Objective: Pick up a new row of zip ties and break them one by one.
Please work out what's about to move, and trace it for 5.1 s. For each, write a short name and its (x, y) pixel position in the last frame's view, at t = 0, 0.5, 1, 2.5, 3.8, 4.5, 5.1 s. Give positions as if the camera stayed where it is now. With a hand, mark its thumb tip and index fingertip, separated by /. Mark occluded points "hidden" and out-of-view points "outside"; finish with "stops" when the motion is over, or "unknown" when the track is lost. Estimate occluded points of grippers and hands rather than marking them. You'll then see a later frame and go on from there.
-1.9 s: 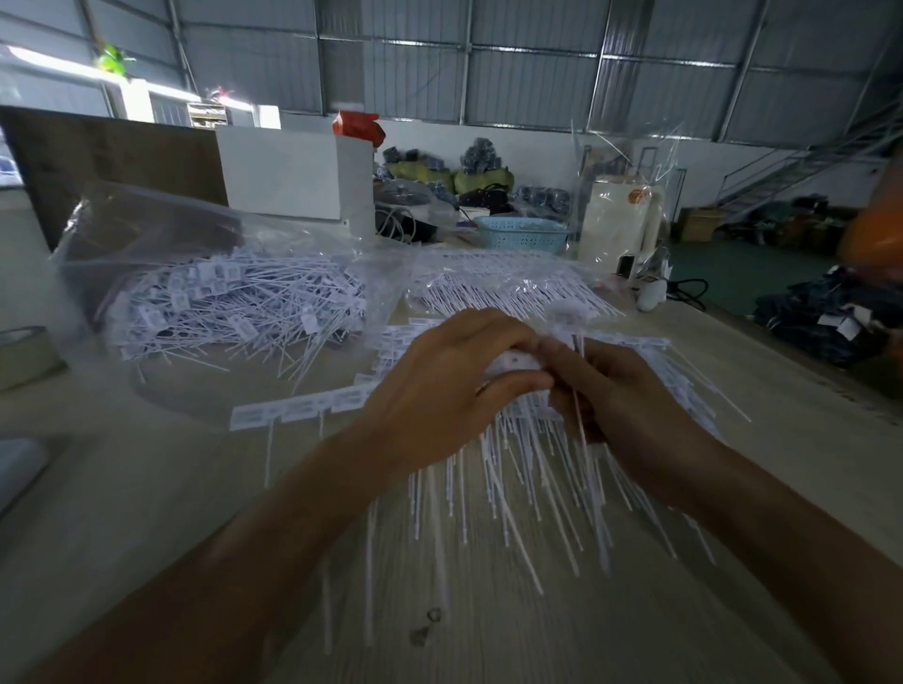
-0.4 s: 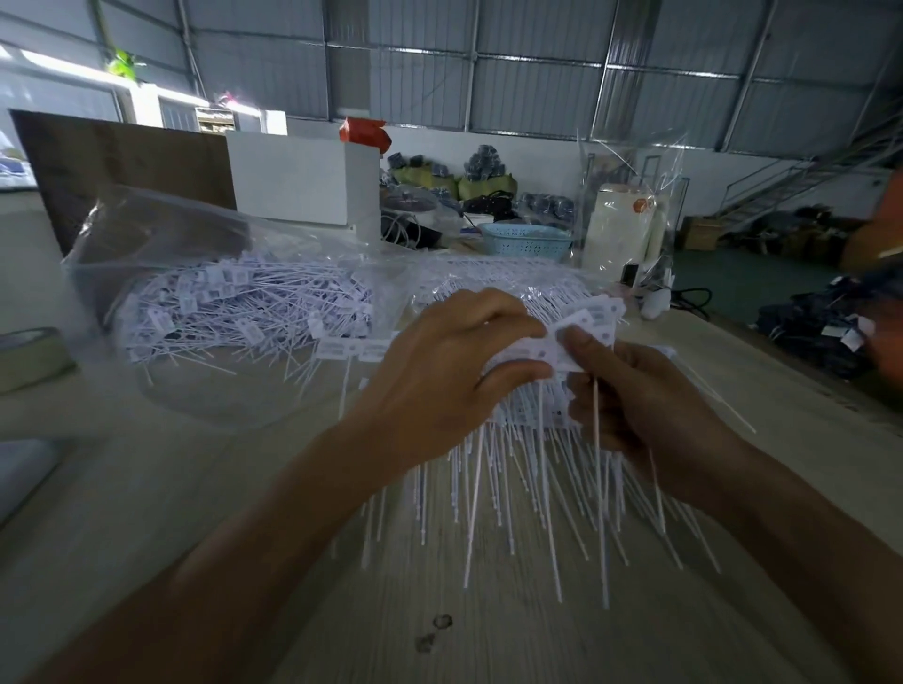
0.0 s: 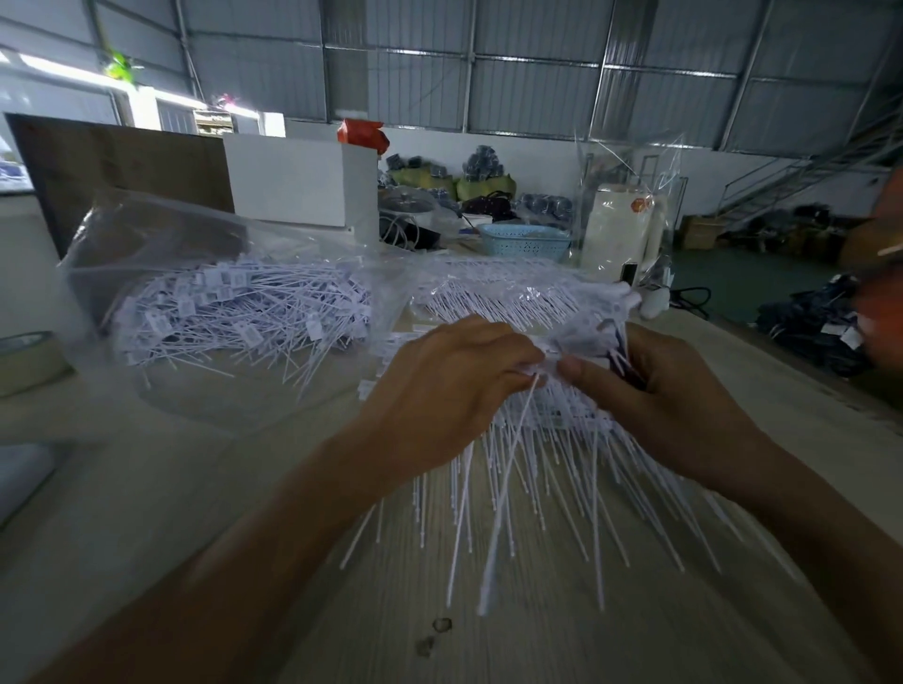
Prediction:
row of white zip ties: (487, 360) (477, 375) (453, 380) (495, 371) (480, 368) (513, 351) (517, 382)
bunch of loose white zip ties: (604, 324) (627, 328) (570, 352) (589, 344) (779, 294) (626, 326) (608, 340)
left hand: (527, 368)/(530, 361) (544, 399)/(543, 371) (529, 383)/(534, 364) (538, 382)/(529, 357) (519, 367)/(527, 364) (523, 370)/(529, 325) (514, 372)/(519, 392)
right hand: (565, 358)/(564, 375) (597, 334)/(597, 341) (526, 366)/(531, 397) (568, 331)/(542, 408) (727, 282)/(713, 301) (577, 336)/(593, 375) (549, 375)/(544, 388)

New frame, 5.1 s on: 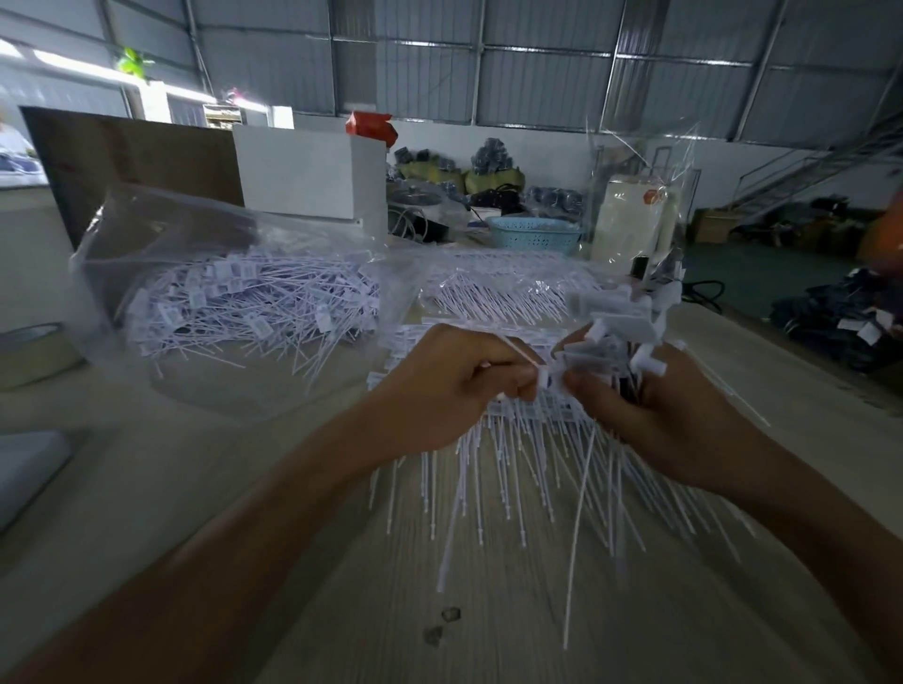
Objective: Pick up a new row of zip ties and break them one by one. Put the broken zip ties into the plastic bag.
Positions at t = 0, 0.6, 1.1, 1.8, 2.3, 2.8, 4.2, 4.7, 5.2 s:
row of white zip ties: (529, 374) (505, 355) (522, 367) (548, 358) (549, 340) (564, 351) hidden hidden hidden
bunch of loose white zip ties: (624, 331) (676, 305) (610, 332) (638, 325) (654, 316) (645, 314) (351, 244) (121, 228) (254, 261)
clear plastic bag of zip ties: (243, 296) (243, 296) (243, 296) (243, 296) (243, 296) (243, 296) (243, 296) (234, 300) (218, 280)
left hand: (526, 364)/(530, 384) (537, 374)/(541, 329) (563, 387)/(555, 354) (510, 348)/(538, 339) (487, 325)/(509, 321) (558, 365)/(569, 345) (326, 263)/(333, 221) (162, 357)/(106, 351) (169, 358)/(76, 347)
right hand: (562, 367)/(557, 380) (626, 334)/(623, 356) (554, 368)/(551, 393) (575, 357)/(588, 393) (592, 353)/(610, 378) (581, 346)/(584, 363) (338, 273)/(327, 264) (164, 245)/(163, 250) (277, 275)/(270, 238)

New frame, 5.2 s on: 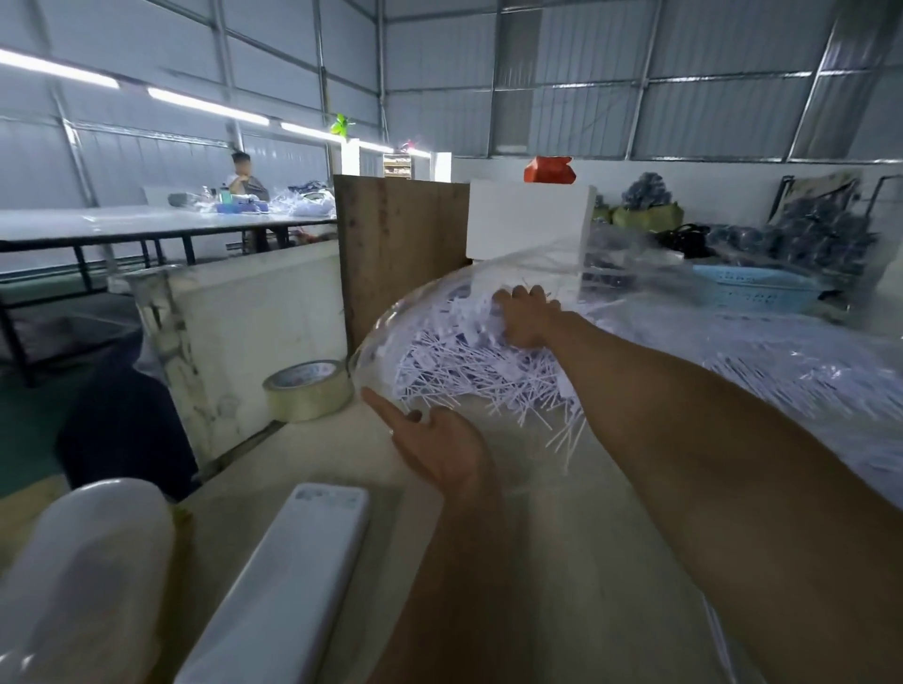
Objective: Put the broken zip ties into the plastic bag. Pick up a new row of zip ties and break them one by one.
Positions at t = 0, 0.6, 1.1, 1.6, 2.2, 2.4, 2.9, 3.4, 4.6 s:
clear plastic bag of zip ties: (480, 338) (497, 356) (667, 404) stops
row of white zip ties: hidden hidden outside outside outside outside outside (885, 533) (844, 570)
left hand: (431, 414)/(360, 393) (530, 394)/(530, 346) (777, 523)/(765, 492) (772, 457)/(750, 458) (900, 360)/outside (862, 344)/(835, 324) (695, 455)/(736, 441) (710, 419)/(691, 420) outside
right hand: (509, 330)/(503, 291) (562, 382)/(527, 343) outside outside outside outside outside outside outside

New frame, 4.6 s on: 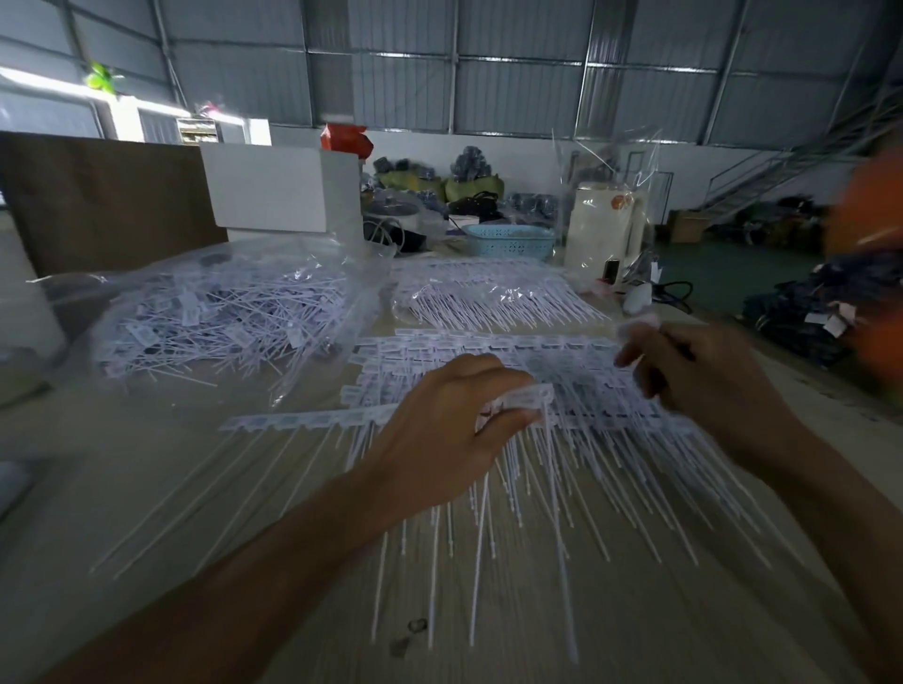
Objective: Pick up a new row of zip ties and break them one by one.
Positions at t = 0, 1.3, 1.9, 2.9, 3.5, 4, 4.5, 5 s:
row of white zip ties: (395, 413) (395, 413) (373, 384) (407, 412) (361, 376) (391, 398) (362, 384) (428, 391)
bunch of loose white zip ties: (638, 331) (555, 367) (535, 353) (562, 350) (560, 355) (543, 345) (537, 363) (554, 357)
left hand: (532, 409)/(532, 374) (510, 396)/(499, 405) (489, 378)/(487, 363) (501, 376)/(512, 380) (481, 394)/(512, 364) (501, 379)/(526, 323) (512, 396)/(539, 324) (484, 377)/(490, 366)
right hand: (631, 321)/(623, 365) (533, 380)/(552, 405) (526, 339)/(510, 406) (537, 370)/(576, 392) (546, 371)/(574, 394) (537, 338)/(516, 401) (507, 370)/(508, 417) (524, 374)/(555, 418)

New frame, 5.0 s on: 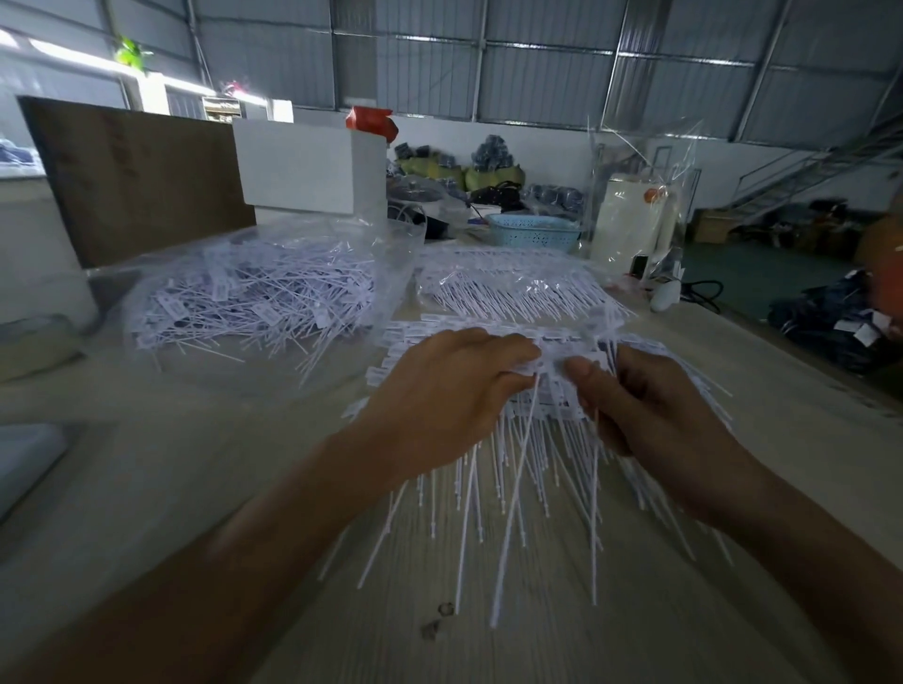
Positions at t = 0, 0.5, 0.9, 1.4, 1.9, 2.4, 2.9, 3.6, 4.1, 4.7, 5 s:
row of white zip ties: (466, 375) (457, 378) (444, 374) (459, 388) (475, 399) (482, 384) (410, 338) (453, 374) (471, 378) (483, 360) (483, 371)
bunch of loose white zip ties: (604, 346) (603, 345) (615, 344) (606, 343) (602, 333) (606, 339) (555, 397) (612, 333) (590, 327) (635, 303) (619, 330)
left hand: (526, 363)/(530, 353) (523, 376)/(553, 352) (522, 372)/(544, 326) (550, 391)/(563, 309) (518, 387)/(526, 395) (531, 379)/(565, 366) (480, 373)/(496, 388) (531, 373)/(554, 277) (572, 388)/(563, 302) (528, 355)/(524, 368) (524, 362)/(541, 367)
right hand: (570, 361)/(600, 409) (568, 373)/(591, 432) (590, 357)/(600, 425) (571, 357)/(584, 403) (567, 385)/(604, 422) (562, 382)/(565, 416) (559, 409)/(564, 417) (596, 353)/(571, 380) (554, 369)/(550, 403) (588, 358)/(595, 398) (581, 363)/(597, 402)

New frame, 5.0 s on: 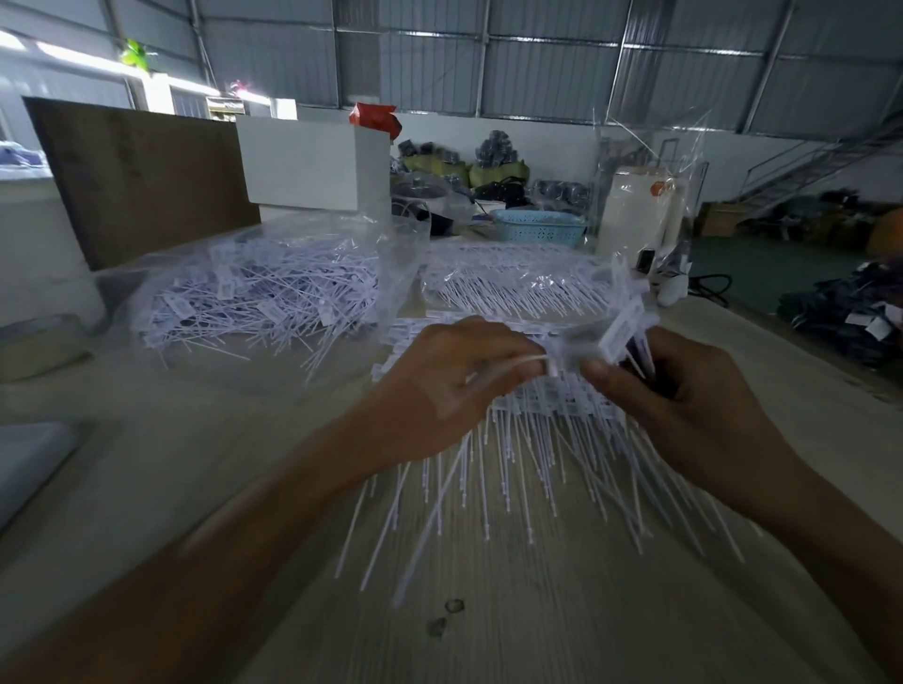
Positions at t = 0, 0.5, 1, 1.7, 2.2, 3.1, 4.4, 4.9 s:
row of white zip ties: (487, 367) (456, 329) (293, 219) (502, 338) (506, 367) (491, 413) (534, 357) (495, 367)
bunch of loose white zip ties: (624, 324) (591, 366) (733, 282) (638, 303) (624, 345) (599, 364) (621, 310) (637, 328)
left hand: (528, 358)/(545, 363) (493, 361)/(524, 356) (381, 231)/(377, 216) (532, 357)/(543, 309) (514, 359)/(528, 370) (520, 395)/(549, 421) (519, 356)/(540, 338) (505, 361)/(535, 362)
right hand: (586, 359)/(602, 397) (578, 390)/(635, 433) (690, 316)/(718, 379) (597, 337)/(598, 385) (586, 360)/(591, 407) (608, 361)/(604, 395) (578, 351)/(571, 396) (623, 340)/(621, 370)

